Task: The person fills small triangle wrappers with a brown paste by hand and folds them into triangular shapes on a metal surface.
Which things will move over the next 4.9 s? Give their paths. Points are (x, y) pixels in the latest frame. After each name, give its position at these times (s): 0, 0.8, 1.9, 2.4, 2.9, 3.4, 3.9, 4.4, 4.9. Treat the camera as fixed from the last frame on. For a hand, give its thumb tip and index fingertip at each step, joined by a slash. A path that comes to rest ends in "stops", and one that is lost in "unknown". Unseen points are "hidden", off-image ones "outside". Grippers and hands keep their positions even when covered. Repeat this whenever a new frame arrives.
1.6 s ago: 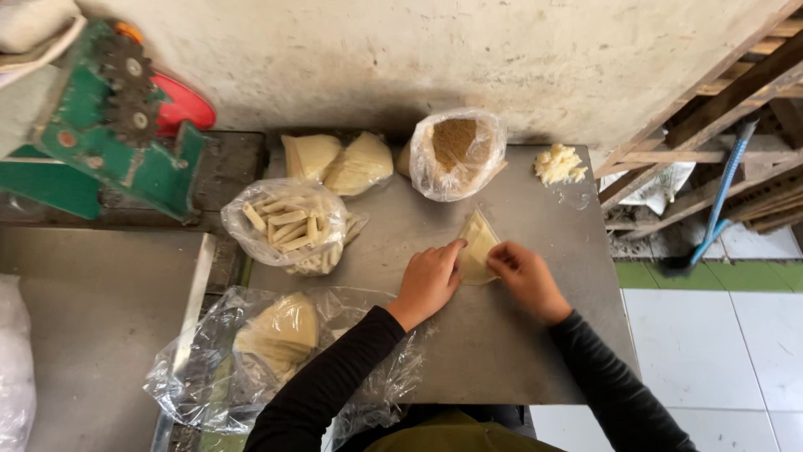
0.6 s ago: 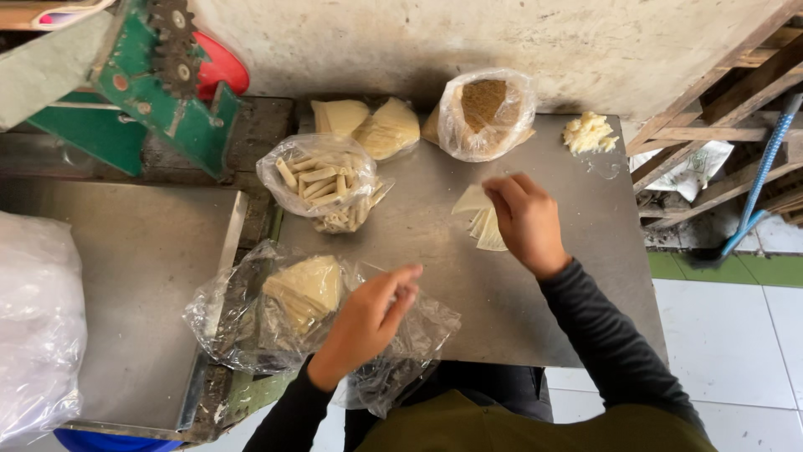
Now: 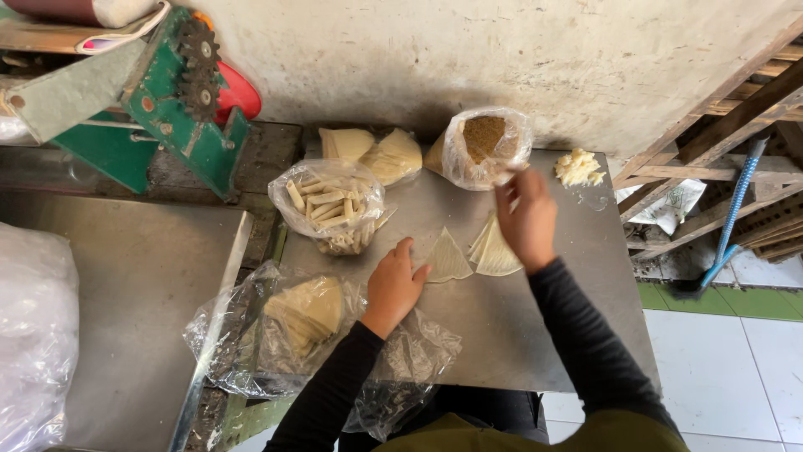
small clear plastic spoon: hidden (491, 127) (495, 140) (494, 152) (456, 254) (449, 260) (465, 264) (483, 147) hidden
left hand: (427, 268)/(409, 240) (467, 167)/(429, 137) (433, 282)/(418, 250) (417, 278)/(410, 253) (411, 275)/(405, 253) (409, 277)/(401, 250) (411, 273)/(401, 248) (417, 275)/(409, 245) (425, 273)/(418, 240)
right hand: (497, 187)/(506, 178) (506, 133)/(501, 126) (517, 135)/(508, 137) (541, 155)/(526, 156) (487, 246)/(475, 248) (479, 254)/(467, 254) (497, 261)/(485, 260) (501, 146)/(507, 133) (461, 273)/(464, 266)

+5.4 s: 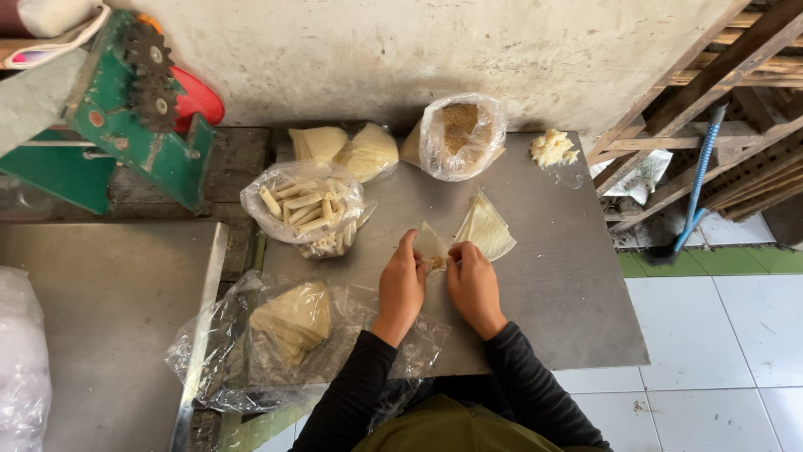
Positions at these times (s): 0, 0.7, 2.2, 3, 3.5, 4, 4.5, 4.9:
left hand: (423, 267)/(413, 232) (426, 278)/(427, 245) (423, 261)/(423, 244) (426, 264)/(426, 250) (427, 262)/(424, 249) (426, 264)/(411, 243) (413, 221)/(400, 196) (435, 252)/(433, 231)
right hand: (450, 260)/(454, 254) (444, 271)/(431, 260) (434, 262)/(437, 257) (438, 264)/(441, 257) (437, 261)/(439, 256) (437, 257)/(440, 246) (423, 218)/(434, 209) (482, 232)/(488, 225)

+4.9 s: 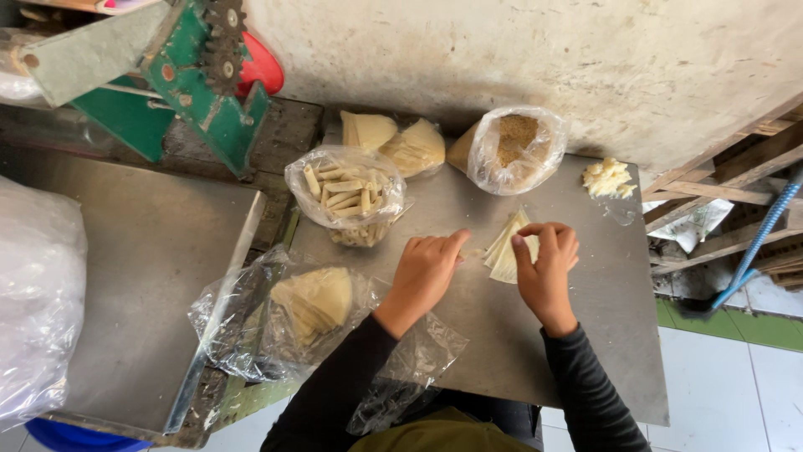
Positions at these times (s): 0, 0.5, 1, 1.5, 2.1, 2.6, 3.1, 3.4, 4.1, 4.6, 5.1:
thin triangular pastry wrapper: (468, 254) (331, 178) hidden hidden hidden hidden hidden hidden hidden hidden hidden
thin triangular pastry wrapper: hidden (517, 245) (525, 233) (513, 214) (459, 243) (455, 257) stops
small clear plastic spoon: hidden hidden hidden hidden hidden (523, 113) (523, 134) (532, 129) (470, 254) (473, 264) (493, 259)
left hand: (463, 251)/(465, 229) (335, 187)/(317, 159) (495, 258)/(507, 241) (457, 232)/(458, 226) (442, 253)/(434, 228) (432, 266)/(425, 237) (434, 269)/(427, 240) (433, 271)/(426, 242) (434, 269)/(425, 244) (433, 268)/(425, 244) (426, 261)/(427, 245)
right hand: (515, 238)/(522, 232) (532, 216)/(539, 206) (508, 268)/(510, 262) (516, 200)/(517, 195) (527, 164)/(551, 152) (544, 119)/(540, 115) (551, 132)/(539, 133) (572, 135)/(559, 133) (502, 251)/(488, 249) (503, 263)/(491, 259) (530, 257)/(516, 254)

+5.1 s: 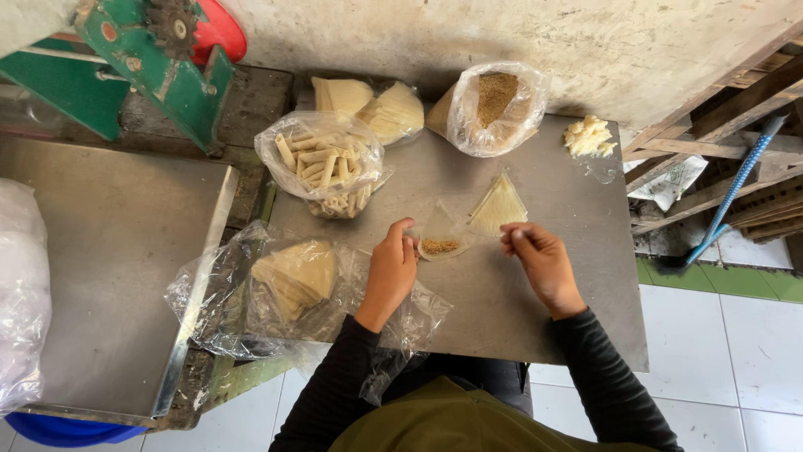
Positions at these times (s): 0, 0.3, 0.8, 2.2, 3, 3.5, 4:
small clear plastic spoon: (479, 236) (534, 150) hidden hidden hidden hidden hidden
left hand: (412, 239)/(412, 223) (423, 244)/(414, 221) (431, 245)/(422, 218) (431, 251)/(437, 230) (436, 240)/(430, 225) (434, 231)/(428, 213) (435, 231)/(426, 219)
right hand: (516, 233)/(503, 230) (575, 137)/(561, 135) (469, 238)/(473, 233) (446, 262)/(439, 245) (444, 239)/(446, 233) (445, 235)/(452, 232) (447, 234)/(453, 229)

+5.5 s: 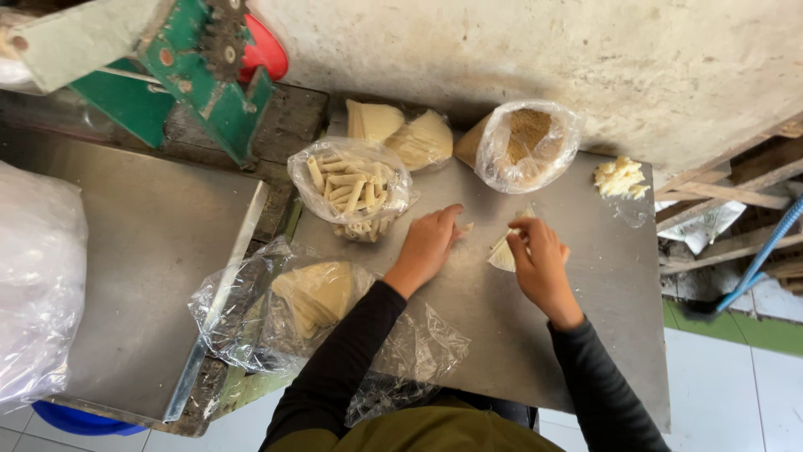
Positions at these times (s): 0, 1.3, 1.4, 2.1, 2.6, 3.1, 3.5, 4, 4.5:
thin triangular pastry wrapper: hidden (523, 225) (520, 231) (508, 217) (449, 227) (457, 241) stops
small clear plastic spoon: hidden hidden hidden hidden hidden hidden (532, 103) (537, 125) (550, 127)
left hand: (460, 231)/(460, 207) (494, 239)/(500, 225) (494, 241)/(500, 227) (488, 221)/(490, 210) (446, 214)/(445, 216) (443, 247)/(435, 219) (438, 254)/(433, 224) stops
right hand: (511, 238)/(512, 227) (515, 245)/(515, 239) (538, 232)/(536, 230) (530, 191)/(528, 186) (452, 240)/(449, 236) (524, 163)/(548, 144) (546, 102)/(545, 98) (563, 120)/(555, 121) (584, 126)/(571, 126)

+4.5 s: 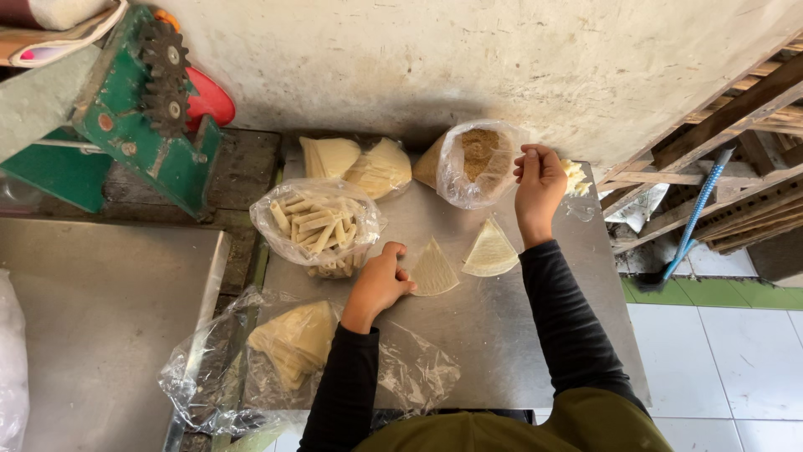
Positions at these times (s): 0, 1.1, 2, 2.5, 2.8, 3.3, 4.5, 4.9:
small clear plastic spoon: (502, 153) (502, 209) (460, 273) (495, 165) hidden hidden hidden hidden
left hand: (413, 286)/(402, 252) (413, 287)/(404, 254) (407, 267)/(407, 255) (416, 279)/(409, 253) (427, 278)/(417, 251) (429, 277)/(422, 249) (426, 282)/(425, 252) (427, 289)/(428, 261)
right hand: (532, 150)/(521, 151) (551, 209)/(539, 208) (493, 275)/(483, 270) (521, 176)/(517, 165) (469, 248)/(477, 238) (452, 284)/(456, 282) (441, 286)/(443, 273) (439, 285)/(436, 274)

